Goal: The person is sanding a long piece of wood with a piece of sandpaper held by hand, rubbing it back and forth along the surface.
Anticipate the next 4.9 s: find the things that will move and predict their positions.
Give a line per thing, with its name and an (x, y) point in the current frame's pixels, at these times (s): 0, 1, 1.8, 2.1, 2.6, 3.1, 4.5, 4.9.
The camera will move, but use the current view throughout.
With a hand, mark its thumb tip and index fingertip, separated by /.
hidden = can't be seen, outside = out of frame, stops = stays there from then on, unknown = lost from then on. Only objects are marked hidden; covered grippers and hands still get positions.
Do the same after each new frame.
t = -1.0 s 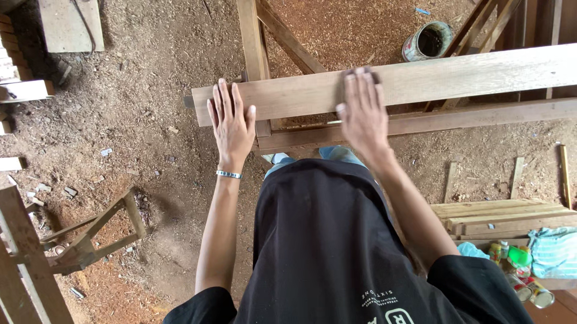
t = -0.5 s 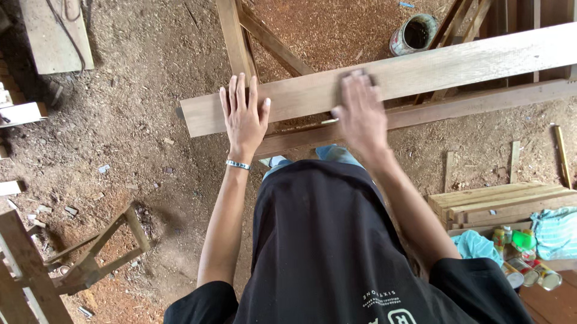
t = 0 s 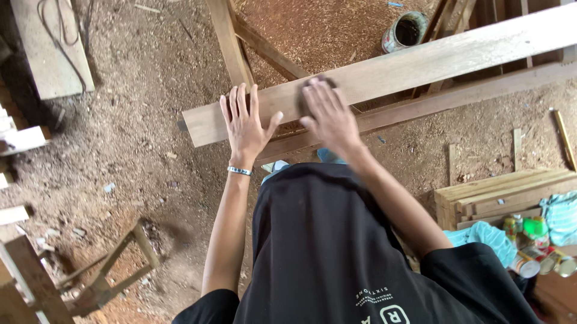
dark brown sandpaper piece: (317, 95) (356, 76) (343, 73) (321, 97) (309, 83) (344, 74) (342, 93) (319, 95)
left hand: (281, 113)/(251, 84) (279, 127)/(254, 85) (279, 132)/(254, 89) (280, 128)/(253, 85) (280, 131)/(254, 85) stops
right hand: (305, 116)/(315, 82) (327, 89)/(347, 63) (312, 90)/(336, 59) (307, 122)/(314, 88) (286, 107)/(303, 72) (310, 94)/(333, 66) (319, 114)/(331, 80) (302, 118)/(311, 84)

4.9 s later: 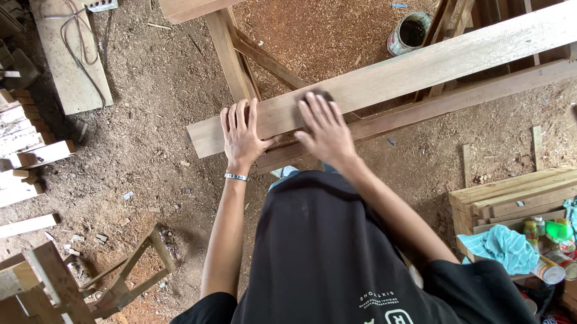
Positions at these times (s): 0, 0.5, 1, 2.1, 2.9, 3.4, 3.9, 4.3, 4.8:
dark brown sandpaper piece: (316, 106) (318, 97) (330, 86) (349, 84) (388, 62) (395, 52) (407, 64) (402, 79) (396, 80)
left hand: (283, 141)/(252, 98) (283, 141)/(253, 97) (285, 138)/(253, 96) (283, 139)/(251, 96) (303, 126)/(273, 83) (342, 108)/(340, 59) (346, 114)/(338, 68) (354, 114)/(337, 69) (344, 120)/(326, 77)
right hand: (300, 128)/(308, 96) (302, 120)/(313, 87) (307, 110)/(323, 78) (325, 111)/(344, 74) (355, 91)/(375, 55) (363, 81)/(381, 46) (370, 87)/(393, 55) (372, 100)/(388, 67) (365, 106)/(383, 70)

